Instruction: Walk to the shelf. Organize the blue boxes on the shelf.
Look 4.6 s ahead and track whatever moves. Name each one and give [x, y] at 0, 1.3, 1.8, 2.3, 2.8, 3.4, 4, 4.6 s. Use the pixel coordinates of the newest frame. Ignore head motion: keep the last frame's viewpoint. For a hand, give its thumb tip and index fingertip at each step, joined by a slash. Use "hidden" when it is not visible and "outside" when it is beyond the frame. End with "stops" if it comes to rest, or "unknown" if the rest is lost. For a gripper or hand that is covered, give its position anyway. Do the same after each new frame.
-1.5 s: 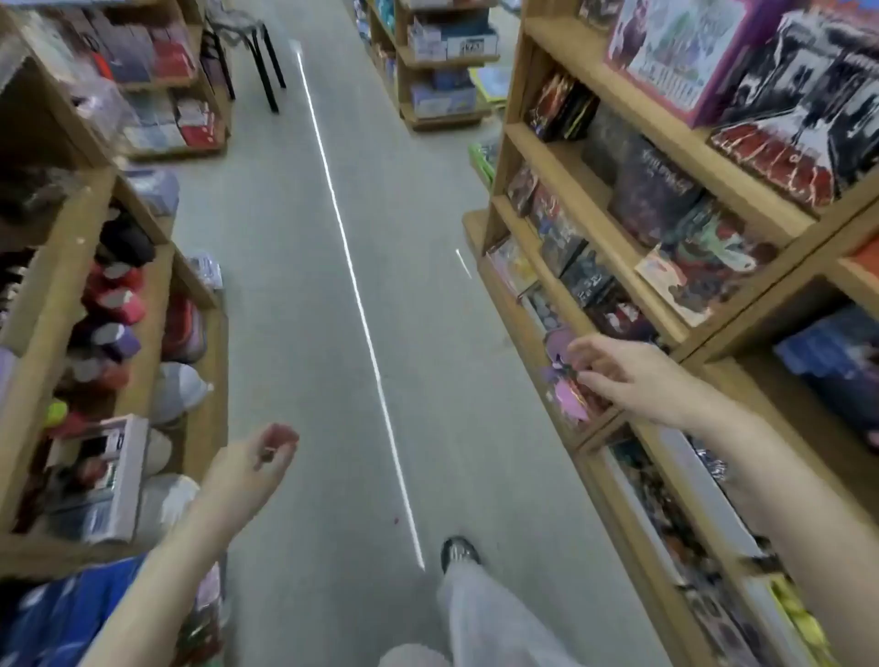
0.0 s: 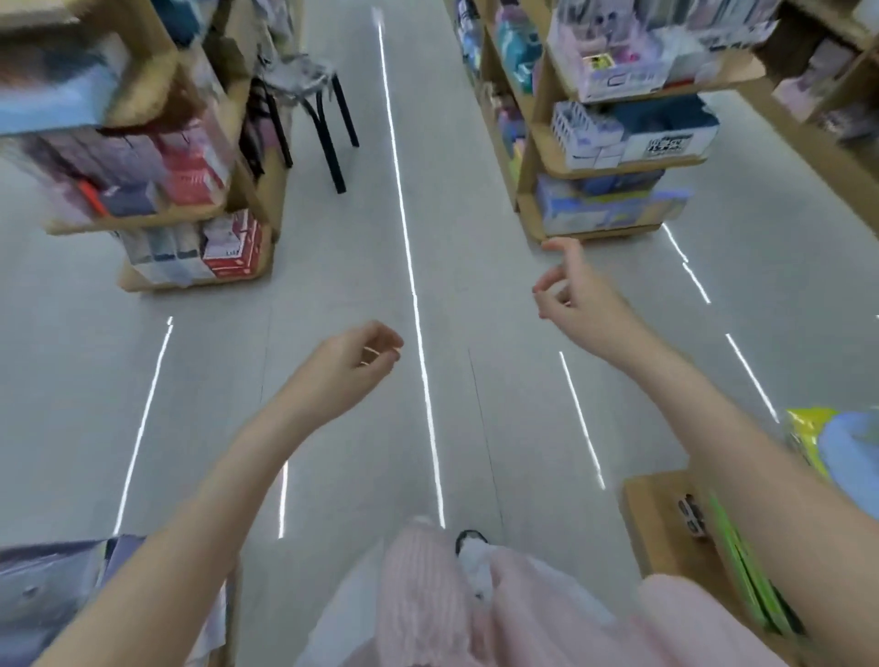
left hand: [392, 352]/[404, 346] outside outside outside outside outside outside outside
right hand: [536, 293]/[538, 247] outside outside outside outside outside outside outside

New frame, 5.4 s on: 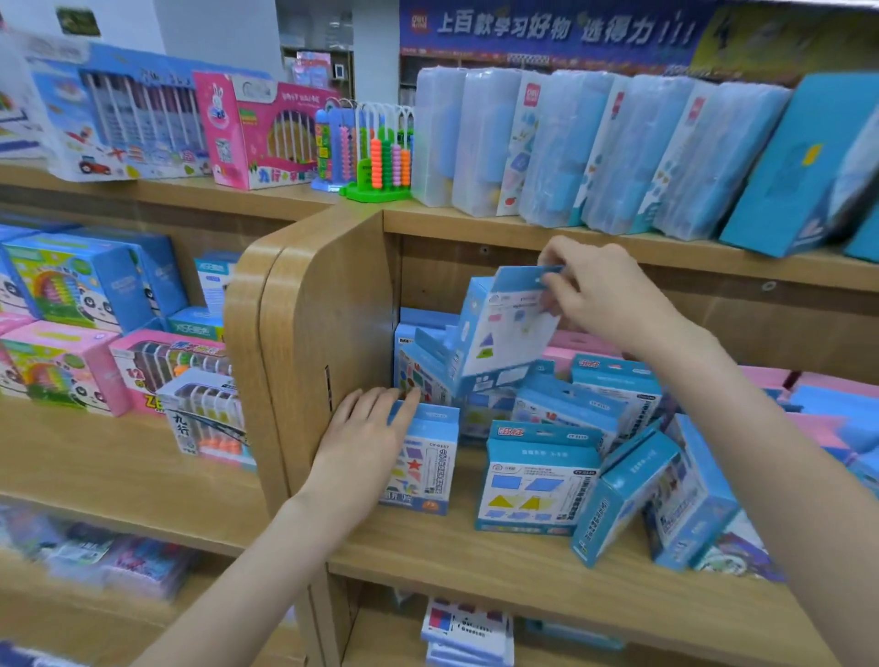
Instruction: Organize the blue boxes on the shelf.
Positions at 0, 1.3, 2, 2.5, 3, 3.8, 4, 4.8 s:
light blue box with assorted colorful shapes: [419, 461] [395, 420] [428, 409] [433, 411] [453, 404] stops
light blue box with assorted colorful shapes: [503, 330] [442, 487] [422, 477] stops
light blue box with assorted colorful shapes: [424, 367] [424, 367] [424, 367] [421, 385] [447, 383] stops
light blue box with assorted colorful shapes: [566, 406] [566, 406] hidden hidden hidden [564, 422] [562, 422] [526, 299]
teal box with blue quadrilaterals and yellow triangles: [536, 481] [536, 481] [536, 481] [536, 481] [533, 470] [515, 489] stops
left hand: [386, 442]/[419, 369] [378, 441]/[374, 370] [400, 504]/[401, 416] [390, 503]/[401, 404] [451, 485]/[441, 391] [474, 477]/[471, 421] [475, 481]/[472, 426] [393, 467]/[408, 420]
right hand: [541, 271]/[536, 273] [449, 434]/[440, 423] [455, 352]/[458, 347] [441, 378]/[428, 371] [533, 426]/[526, 419] [588, 399]/[584, 388] [590, 398]/[582, 398] [583, 240]/[569, 235]

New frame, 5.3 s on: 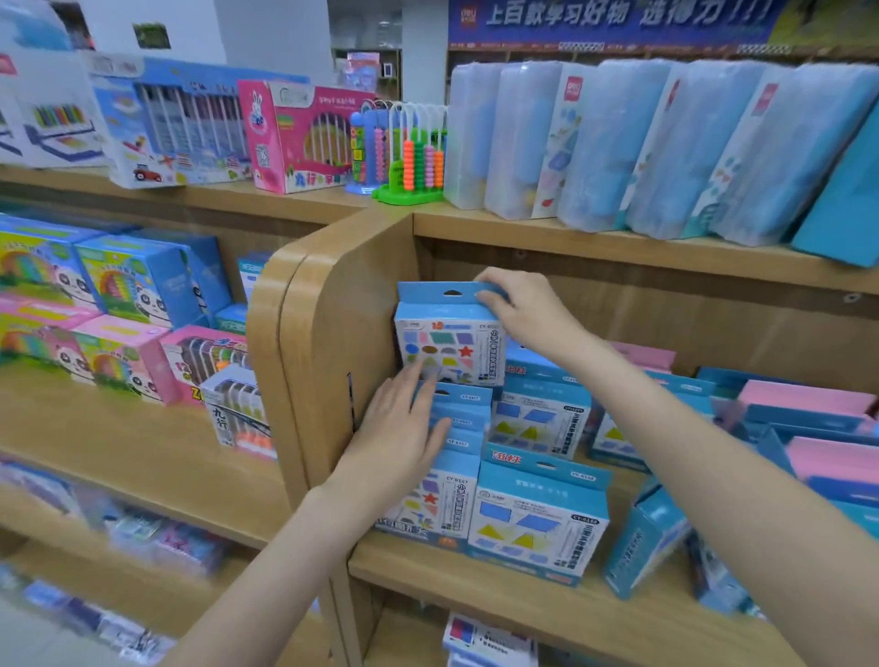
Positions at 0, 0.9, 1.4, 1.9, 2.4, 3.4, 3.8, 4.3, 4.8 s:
light blue box with assorted colorful shapes: [450, 336] [461, 378] stops
teal box with blue quadrilaterals and yellow triangles: [646, 536] [646, 536] [646, 536] [646, 536] [646, 536] [686, 523] [736, 525] [545, 547] [540, 551]
teal box with blue quadrilaterals and yellow triangles: [540, 414] [540, 414] [568, 430] [568, 437] stops
teal box with blue quadrilaterals and yellow triangles: [666, 406] [666, 406] [666, 406] [666, 406] [666, 406] [666, 406] [666, 406] [666, 406] [681, 434]
periwinkle blue cube-net box: [522, 358] [522, 358] [522, 358] [521, 374] [587, 365] [856, 635] outside [729, 579] [728, 570]
left hand: [456, 412]/[434, 361] [465, 399]/[450, 359] [466, 405]/[455, 383] [468, 400]/[460, 379] [469, 401]/[461, 380] [700, 484]/[660, 457] [704, 455]/[692, 460] [536, 498]/[527, 498] [517, 495]/[543, 475]
right hand: [482, 289]/[472, 292] [556, 357]/[547, 350] [589, 407]/[580, 406] [544, 358]/[536, 333] [629, 327]/[625, 338] [876, 557]/outside outside [782, 515]/[780, 502] [700, 381]/[686, 379]

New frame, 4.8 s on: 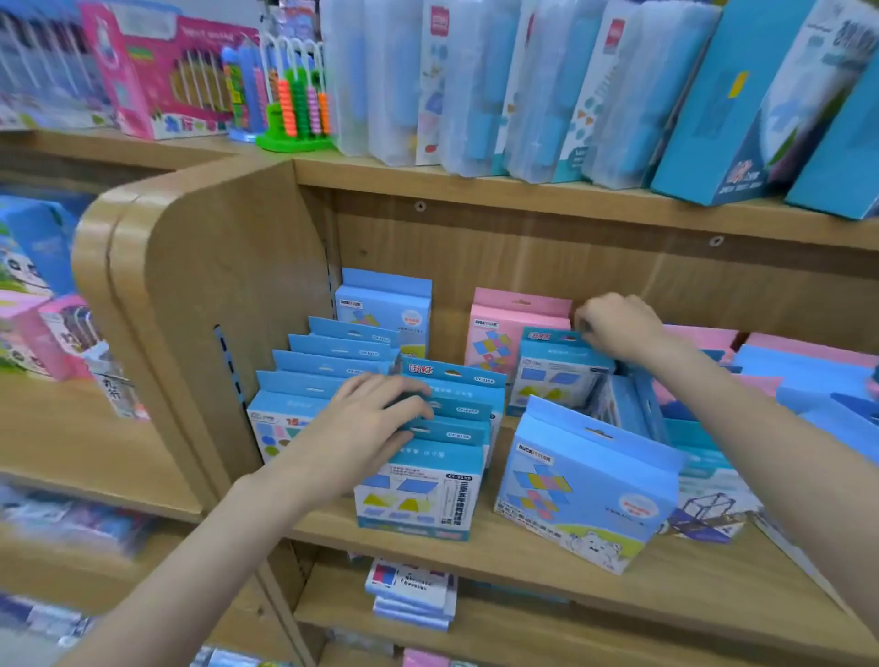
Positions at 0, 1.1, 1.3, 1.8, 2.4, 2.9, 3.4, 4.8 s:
light blue box with assorted colorful shapes: [621, 403] [621, 403] [621, 403] [621, 403] [621, 403] [621, 403] [621, 403] [820, 546]
teal box with blue quadrilaterals and yellow triangles: [559, 371] [450, 346] stops
periwinkle blue cube-net box: [585, 488] [585, 488] [585, 488] [585, 488] [585, 488] [604, 498] [595, 502] [578, 497]
periwinkle blue cube-net box: [385, 307] [385, 307] [385, 307] [492, 260] [627, 341] [601, 366] [572, 396] [580, 397]
left hand: [407, 438]/[427, 416] [372, 383]/[375, 369] [376, 388]/[379, 360] [424, 389]/[425, 360] [510, 477]/[503, 389] [572, 453]/[569, 411] [566, 455]/[553, 407] [586, 484]/[583, 406]
right hand: [588, 325]/[579, 325] [427, 287]/[417, 286] [433, 290]/[409, 268] [569, 244]/[571, 241] [729, 344]/[722, 348] [682, 337]/[670, 321] [640, 377]/[628, 370] outside

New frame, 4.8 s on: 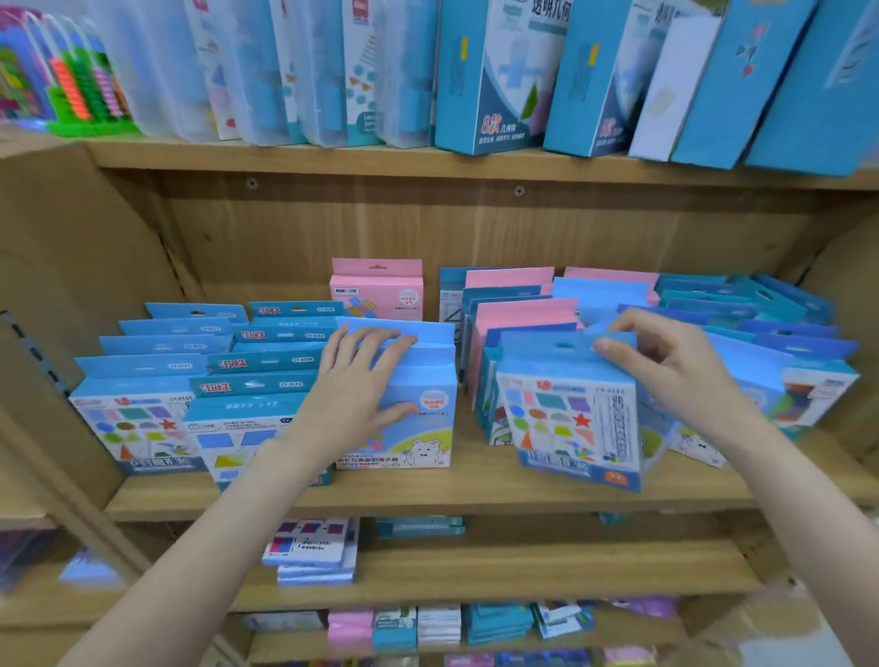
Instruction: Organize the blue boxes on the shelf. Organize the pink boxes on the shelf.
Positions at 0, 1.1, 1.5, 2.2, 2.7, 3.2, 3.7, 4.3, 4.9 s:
light blue box with assorted colorful shapes: [570, 413] [133, 448] [152, 423] [137, 430] stops
teal box with blue quadrilaterals and yellow triangles: [244, 440] [244, 440] [244, 440] [294, 441] [293, 453] [273, 447] stops
periwinkle blue cube-net box: [405, 419] [389, 410] [389, 410] [389, 410] [389, 410] [389, 410] [419, 417] [358, 415] [358, 415]
pink cube-net box: [376, 290] [376, 290] [376, 290] [376, 290] [365, 296] [481, 202] [545, 419] [556, 418] [539, 410]
teal and white stick geometry box: [535, 397] [535, 397] [535, 397] [535, 397] [535, 397] [535, 397] [535, 397] [553, 351] [581, 301]
left hand: [415, 409]/[406, 344] [161, 506]/[116, 460] [185, 481]/[141, 441] [291, 354]/[294, 339] [305, 362]/[305, 357] [304, 357]/[307, 336] [436, 369]/[440, 343] [515, 416]/[498, 366] [505, 415]/[486, 358]
right hand: [593, 339]/[612, 354] [170, 398]/[178, 387] [284, 321]/[278, 317] [397, 295]/[408, 263] [392, 308]/[387, 278] [535, 245]/[543, 171] [582, 404]/[561, 351] [567, 314]/[569, 318] [607, 251]/[605, 257]

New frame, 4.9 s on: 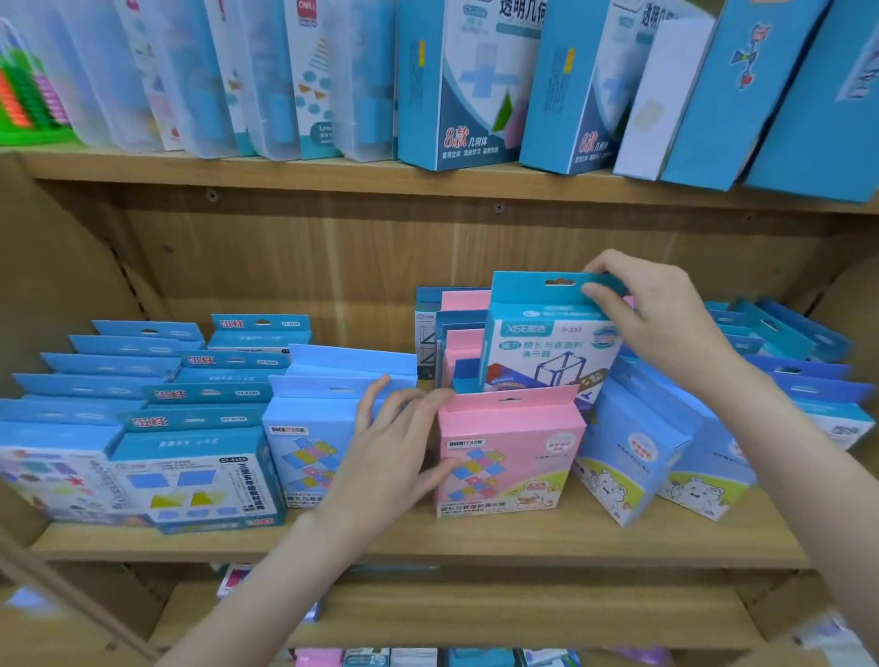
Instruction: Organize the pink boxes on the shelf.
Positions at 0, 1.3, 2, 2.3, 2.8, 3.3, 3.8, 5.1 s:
periwinkle blue cube-net box: [316, 447] [316, 447] [316, 447] [316, 447] [316, 447] [316, 447] [356, 451] [319, 441]
pink cube-net box: [507, 454] [450, 433] [450, 433] [450, 433] [450, 433] [469, 437] [487, 441] [494, 446]
teal and white stick geometry box: [552, 337] [632, 467] [626, 474] [632, 475] [775, 479] [762, 472] stops
teal and white box with purple tab and green circle: [466, 371] [466, 371] [466, 371] [466, 371] [466, 371] [466, 371] [466, 371] [580, 320]
periwinkle blue cube-net box: [628, 447] [628, 447] [628, 447] [628, 447] [638, 430] [628, 440] stops
periwinkle blue cube-net box: [711, 461] [749, 393] [668, 367] stops
left hand: [467, 460]/[448, 395] [608, 464]/[596, 401] [614, 473]/[628, 403] [611, 467]/[621, 397] [616, 468]/[624, 406] [551, 420]/[543, 374] [421, 433]/[391, 381] [457, 427]/[452, 386]
right hand: [583, 281]/[581, 287] [683, 445]/[691, 423] [706, 392]/[695, 372] [662, 473]/[671, 432] [829, 467]/[815, 424] [710, 370]/[704, 353] [514, 415]/[498, 378] [613, 274]/[624, 282]

